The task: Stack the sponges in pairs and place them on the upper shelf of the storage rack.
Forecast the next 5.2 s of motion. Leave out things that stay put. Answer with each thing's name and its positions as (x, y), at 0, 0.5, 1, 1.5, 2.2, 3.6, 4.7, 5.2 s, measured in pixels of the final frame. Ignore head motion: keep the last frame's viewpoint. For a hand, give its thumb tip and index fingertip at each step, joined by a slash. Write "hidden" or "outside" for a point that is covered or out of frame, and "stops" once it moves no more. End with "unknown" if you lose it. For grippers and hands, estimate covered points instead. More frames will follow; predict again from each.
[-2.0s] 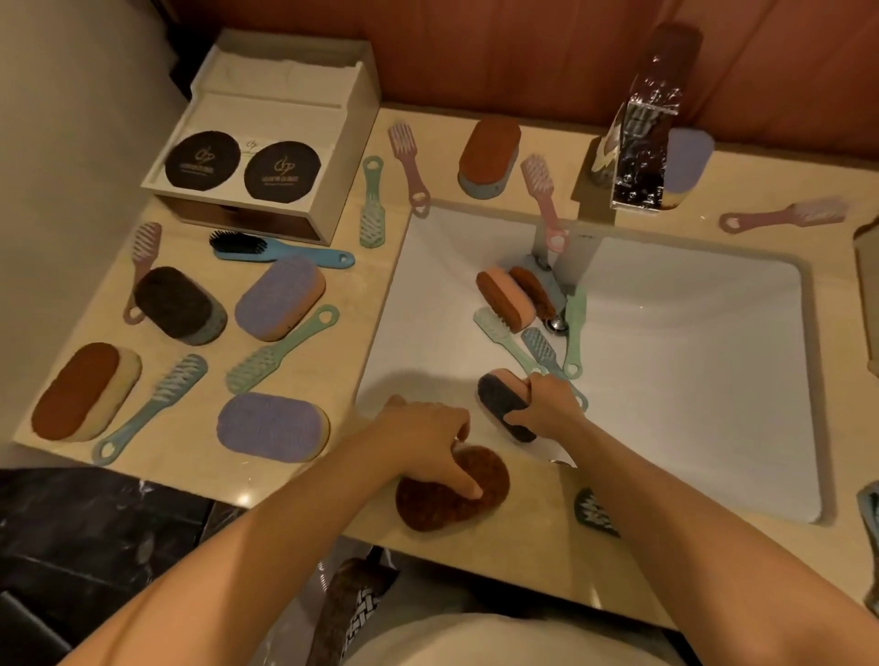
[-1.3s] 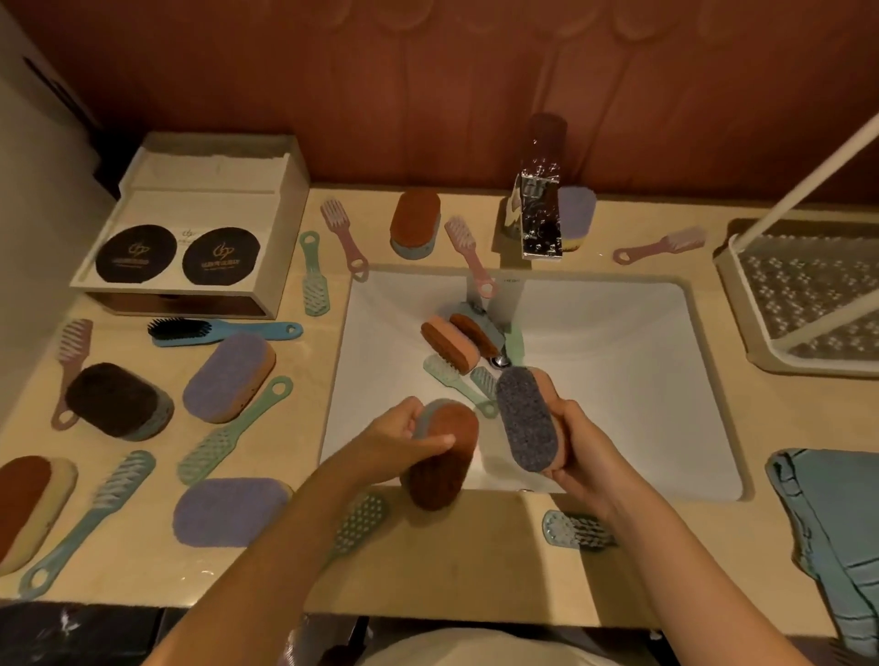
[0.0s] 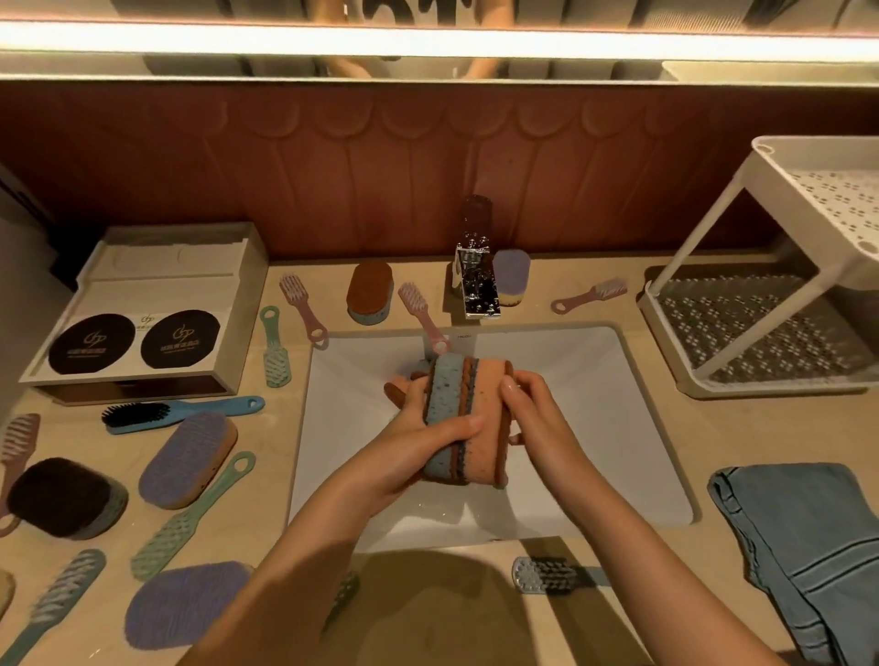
orange sponge with dark gray pad: (489, 422) (549, 422) (818, 240) outside (838, 161) (835, 168) stops
blue sponge with brown pads: (448, 419) (540, 366) (811, 177) outside (833, 124) (819, 132) stops
yellow sponge with purple and brown pads: (511, 276) (511, 276) (511, 276) (511, 276) (511, 276) (511, 276) (512, 263) (536, 269)
left hand: (487, 420)/(458, 374) (546, 415)/(562, 335) (856, 179)/(781, 134) outside (852, 154)/(824, 98) (694, 186)/(685, 178) (382, 293)/(347, 274) (394, 282)/(367, 292)
right hand: (501, 377)/(493, 367) (561, 366)/(536, 327) (866, 176)/(857, 144) outside outside/(872, 118) (754, 165)/(744, 141) (501, 302)/(487, 272) (520, 284)/(536, 267)

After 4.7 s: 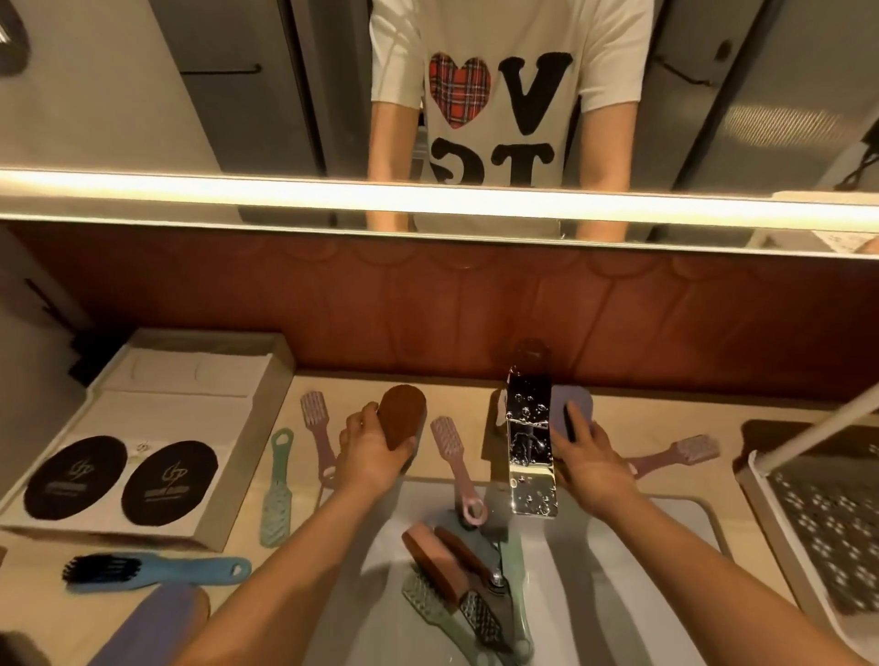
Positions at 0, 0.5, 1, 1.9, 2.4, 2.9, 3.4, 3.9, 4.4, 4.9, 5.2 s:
blue sponge with rust and purple pads: (402, 419) (410, 420) (426, 481) (491, 586) (496, 550) (521, 587) (567, 563) (665, 543) (720, 529) (814, 459) outside
yellow sponge with purple and brown pads: (571, 409) (603, 430) (668, 497) (566, 623) (544, 626) outside outside (698, 650) (760, 634) outside outside
left hand: (410, 436)/(373, 404) (425, 425)/(393, 428) (425, 486)/(446, 481) (470, 565)/(511, 537) (497, 608)/(541, 570) outside/(547, 541) (570, 539)/(547, 530) (676, 534)/(677, 587) (744, 525)/(760, 607) outside/(862, 461) outside
right hand: (554, 460)/(540, 416) (582, 448)/(604, 429) (681, 490)/(698, 459) (613, 527)/(596, 526) (596, 536)/(562, 502) (552, 576)/(534, 524) (601, 563)/(601, 554) (709, 525)/(676, 567) (747, 526)/(776, 606) outside outside

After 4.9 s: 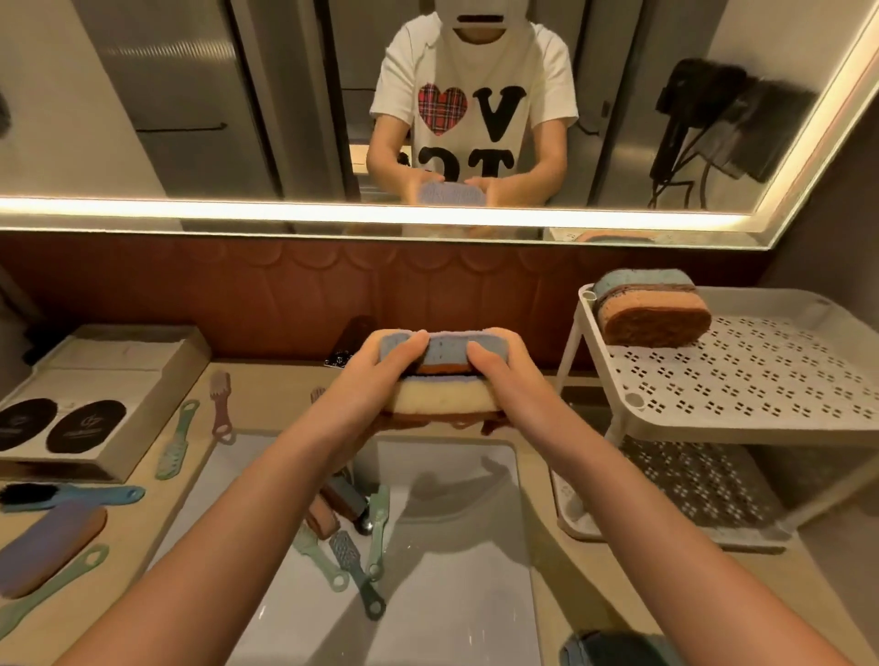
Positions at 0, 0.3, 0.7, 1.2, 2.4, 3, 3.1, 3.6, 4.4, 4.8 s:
blue sponge with rust and purple pads: (444, 352) (514, 302) (646, 282) (682, 313) (642, 327) stops
yellow sponge with purple and brown pads: (444, 400) (519, 354) (665, 329) (699, 353) (654, 362) (654, 362) hidden hidden hidden hidden
left hand: (426, 328)/(431, 338) (501, 295)/(509, 287) (667, 281)/(647, 266) (695, 351)/(656, 296) (635, 337)/(623, 308) (324, 427)/(332, 430) (280, 450)/(287, 454) (128, 514)/(116, 486) (100, 541)/(76, 511) (100, 530)/(76, 501)
right hand: (465, 341)/(470, 329) (551, 300)/(540, 281) (704, 275)/(678, 263) (724, 305)/(739, 312) (672, 304)/(672, 306) (378, 424)/(380, 423) (346, 442)/(346, 445) (301, 519)/(301, 514) (310, 507)/(316, 483) (305, 507)/(307, 487)

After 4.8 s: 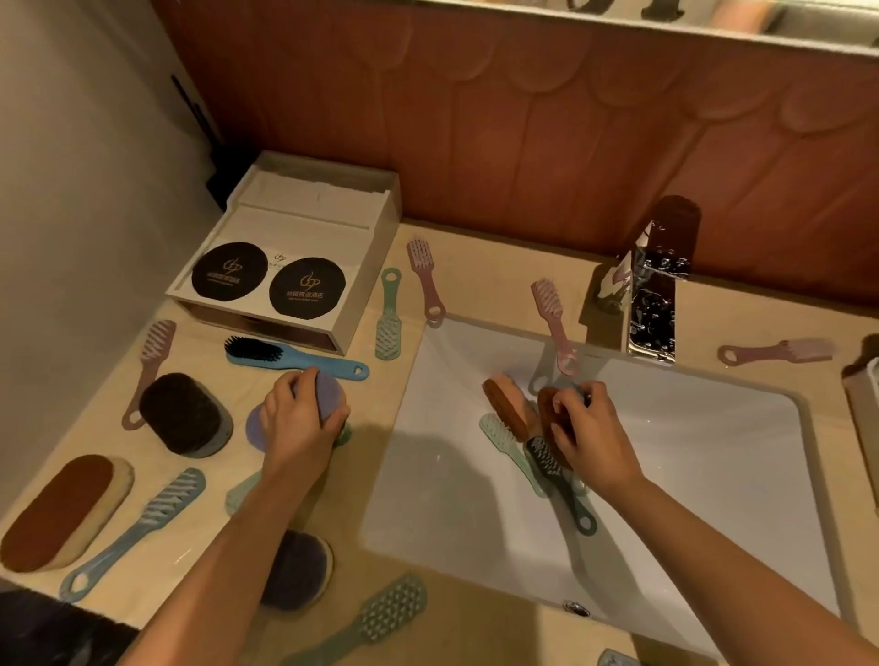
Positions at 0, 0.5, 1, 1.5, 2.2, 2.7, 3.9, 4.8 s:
orange sponge with purple and rust pads: (294, 412) (295, 413) (342, 394) (448, 417) (483, 418) (513, 407) hidden outside
blue sponge with rust pad: (558, 415) (563, 442) (575, 445) (528, 411) (516, 424) (515, 446) (637, 486) outside
left hand: (339, 406)/(308, 369) (340, 404)/(312, 367) (358, 379)/(335, 345) (451, 349)/(479, 360) (523, 427)/(508, 356) (523, 367)/(506, 346) (673, 410)/(658, 469) outside
right hand: (552, 425)/(553, 403) (579, 433)/(586, 409) (624, 402)/(565, 404) (528, 372)/(514, 370) (527, 382)/(521, 374) (540, 379)/(525, 366) (665, 410)/(648, 451) outside

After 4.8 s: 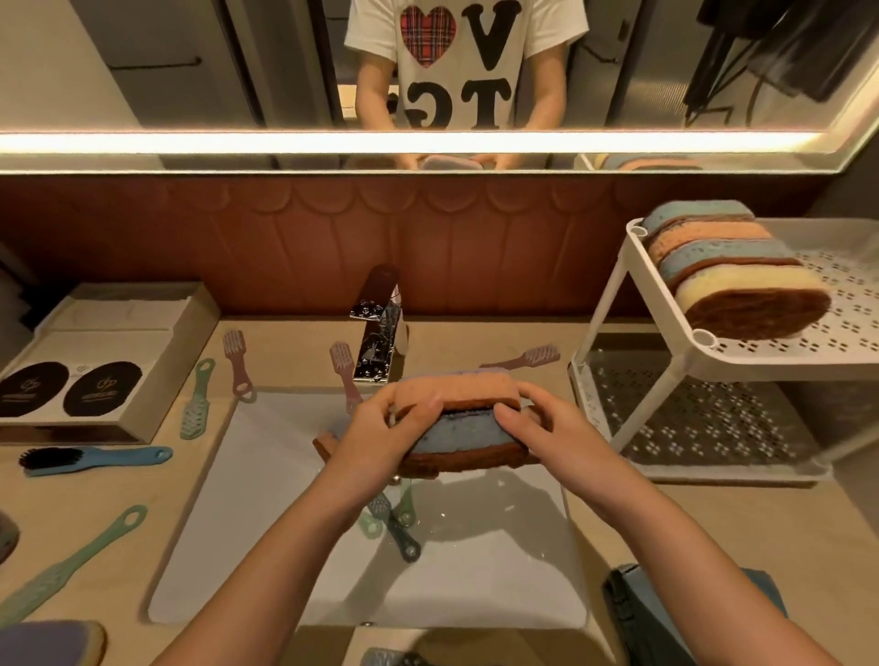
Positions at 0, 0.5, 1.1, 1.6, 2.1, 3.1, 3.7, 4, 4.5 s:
orange sponge with purple and rust pads: (456, 393) (541, 299) (765, 180) (860, 188) (776, 223) (810, 213) stops
blue sponge with rust pad: (464, 439) (556, 355) (787, 231) (849, 232) (790, 260) (828, 242) stops
left hand: (440, 395)/(441, 383) (551, 292)/(539, 271) (854, 146)/(804, 138) (799, 243)/(768, 197) (805, 244)/(765, 199) (722, 221)/(719, 218) (369, 367)/(380, 360) (236, 458)/(239, 442) (55, 514)/(14, 504)
right hand: (491, 402)/(484, 377) (613, 298)/(598, 279) outside/(848, 151) outside (849, 205)/(851, 206) (751, 194)/(755, 198) (443, 379)/(450, 374) (378, 452)/(382, 445) (338, 495)/(335, 464)

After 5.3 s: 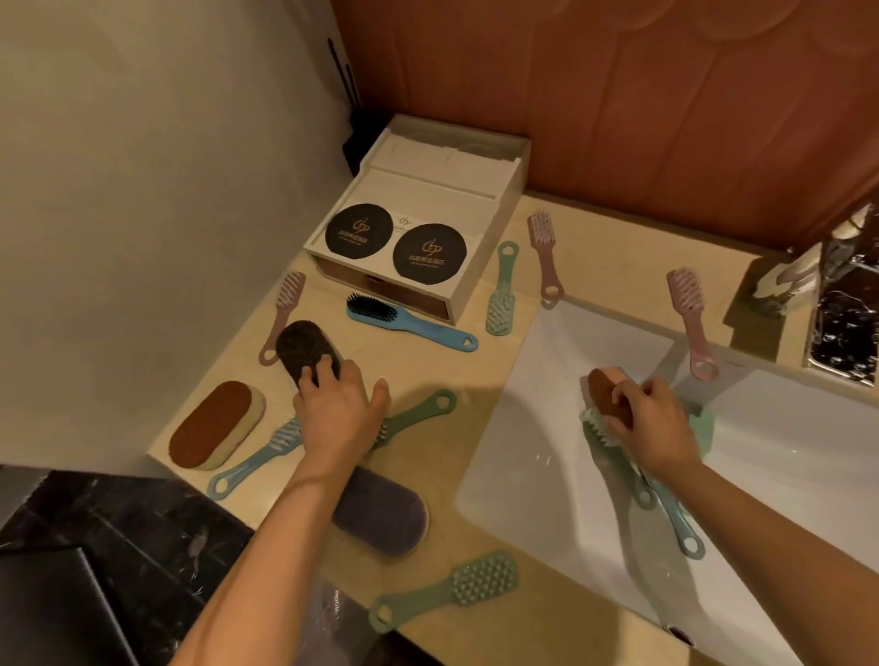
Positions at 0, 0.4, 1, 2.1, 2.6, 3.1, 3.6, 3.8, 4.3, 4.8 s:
orange sponge with purple and rust pads: (610, 398) (603, 406) (605, 408) (651, 453) (760, 476) (865, 513) (878, 528) outside outside outside
blue sponge with black pad: (308, 353) (310, 354) (353, 362) (618, 436) (759, 460) outside outside outside outside outside
left hand: (378, 380)/(345, 369) (352, 367)/(311, 341) (355, 358)/(309, 330) (608, 441)/(626, 402) (832, 498)/(788, 425) outside outside outside outside outside
right hand: (605, 416)/(618, 398) (606, 407)/(616, 401) (616, 421)/(625, 385) (703, 390)/(645, 392) outside/(801, 446) outside outside outside outside outside

